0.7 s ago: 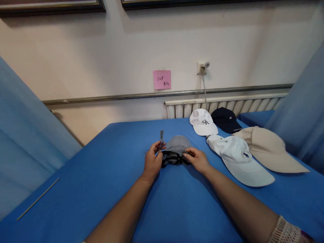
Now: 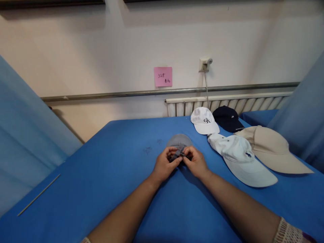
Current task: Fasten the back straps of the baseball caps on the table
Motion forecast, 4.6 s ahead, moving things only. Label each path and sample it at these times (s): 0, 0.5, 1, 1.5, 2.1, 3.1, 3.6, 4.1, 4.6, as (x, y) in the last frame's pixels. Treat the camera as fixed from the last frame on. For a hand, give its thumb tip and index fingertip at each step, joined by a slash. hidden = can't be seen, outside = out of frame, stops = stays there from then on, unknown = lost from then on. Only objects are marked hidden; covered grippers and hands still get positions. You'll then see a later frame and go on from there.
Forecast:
left hand: (182, 159)/(178, 150) (179, 159)/(179, 151) (178, 158)/(177, 149) (177, 157)/(176, 149) (177, 155)/(175, 147) (160, 141)/(167, 142) (175, 153)/(173, 152) (175, 153)/(173, 153) (178, 156)/(176, 155)
right hand: (183, 157)/(185, 156) (182, 158)/(181, 156) (182, 158)/(180, 154) (181, 159)/(180, 155) (180, 159)/(179, 155) (183, 156)/(181, 151) (183, 158)/(180, 152) stops

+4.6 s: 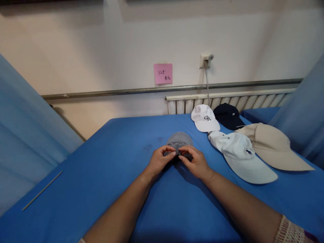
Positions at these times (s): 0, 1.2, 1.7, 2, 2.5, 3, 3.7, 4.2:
left hand: (177, 153)/(176, 152) (178, 155)/(176, 155) (178, 155)/(176, 155) (179, 157)/(180, 152) (178, 159)/(180, 155) (178, 160)/(181, 157) (177, 162)/(179, 159) (175, 163)/(180, 158)
right hand: (181, 156)/(179, 151) (180, 159)/(178, 153) (179, 160)/(178, 153) (180, 159)/(181, 153) (181, 159)/(180, 153) (181, 156)/(182, 159) (185, 152)/(186, 156) (186, 151)/(185, 155)

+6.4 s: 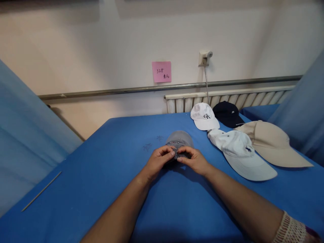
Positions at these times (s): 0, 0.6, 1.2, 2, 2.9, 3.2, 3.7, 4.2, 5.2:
left hand: (176, 153)/(173, 158) (175, 151)/(174, 152) (175, 157)/(172, 160) (176, 162)/(173, 164) (178, 155)/(174, 158) (178, 157)/(176, 156) (177, 155)/(175, 154) (179, 157)/(175, 156) (177, 156)/(172, 155)

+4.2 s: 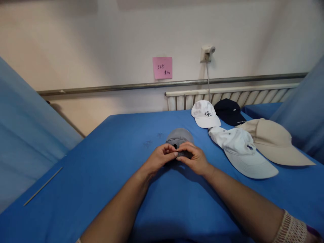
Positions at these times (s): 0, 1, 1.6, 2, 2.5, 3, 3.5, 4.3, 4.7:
gray baseball cap with white lettering: (179, 143) (179, 143) (179, 144) (179, 145) (179, 149) (176, 153) (177, 154) (179, 154) (169, 166)
left hand: (180, 154)/(175, 153) (177, 153)/(172, 152) (180, 159)/(179, 148) (182, 160)/(181, 156) (173, 151)/(173, 148) (169, 153)/(170, 147) (171, 157)/(172, 153) (173, 157)/(173, 155) (163, 146)/(163, 145)
right hand: (177, 158)/(177, 152) (180, 155)/(179, 151) (181, 151)/(183, 148) (182, 152)/(184, 149) (189, 144)/(189, 142) (184, 151)/(183, 145) (181, 160)/(179, 156) (186, 147)/(184, 145) (185, 152)/(181, 140)

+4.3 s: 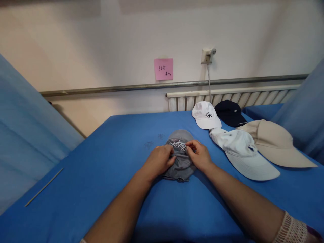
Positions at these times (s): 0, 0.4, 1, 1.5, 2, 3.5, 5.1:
gray baseball cap with white lettering: (180, 155) (170, 167) (172, 159) (172, 155) (181, 145) (200, 130) (193, 134)
left hand: (174, 158)/(174, 156) (164, 147)/(164, 146) (164, 140)/(169, 137) (155, 141)/(160, 138) (171, 128)/(177, 126) (192, 116)/(193, 116) (177, 156)/(181, 155)
right hand: (187, 148)/(185, 146) (186, 153)/(182, 141) (189, 150)/(188, 150) (188, 146)/(187, 144) (207, 134)/(204, 129) (185, 148)/(185, 149) (184, 153)/(182, 155)

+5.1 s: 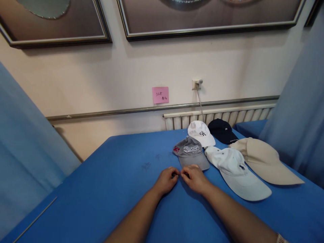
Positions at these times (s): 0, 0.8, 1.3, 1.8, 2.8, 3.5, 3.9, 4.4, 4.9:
gray baseball cap with white lettering: (191, 153) (191, 153) (191, 153) (191, 153) (191, 153) (191, 153) (191, 153) (186, 150) (186, 145)
left hand: (177, 177)/(181, 177) (176, 176)/(180, 174) (162, 159)/(140, 140) (158, 147)/(142, 133) (166, 151)/(152, 136) (163, 156)/(146, 144) (159, 162)/(154, 151) (167, 169)/(168, 162) (167, 169)/(169, 162)
right hand: (183, 174)/(182, 177) (186, 169)/(181, 164) (215, 155)/(238, 134) unknown

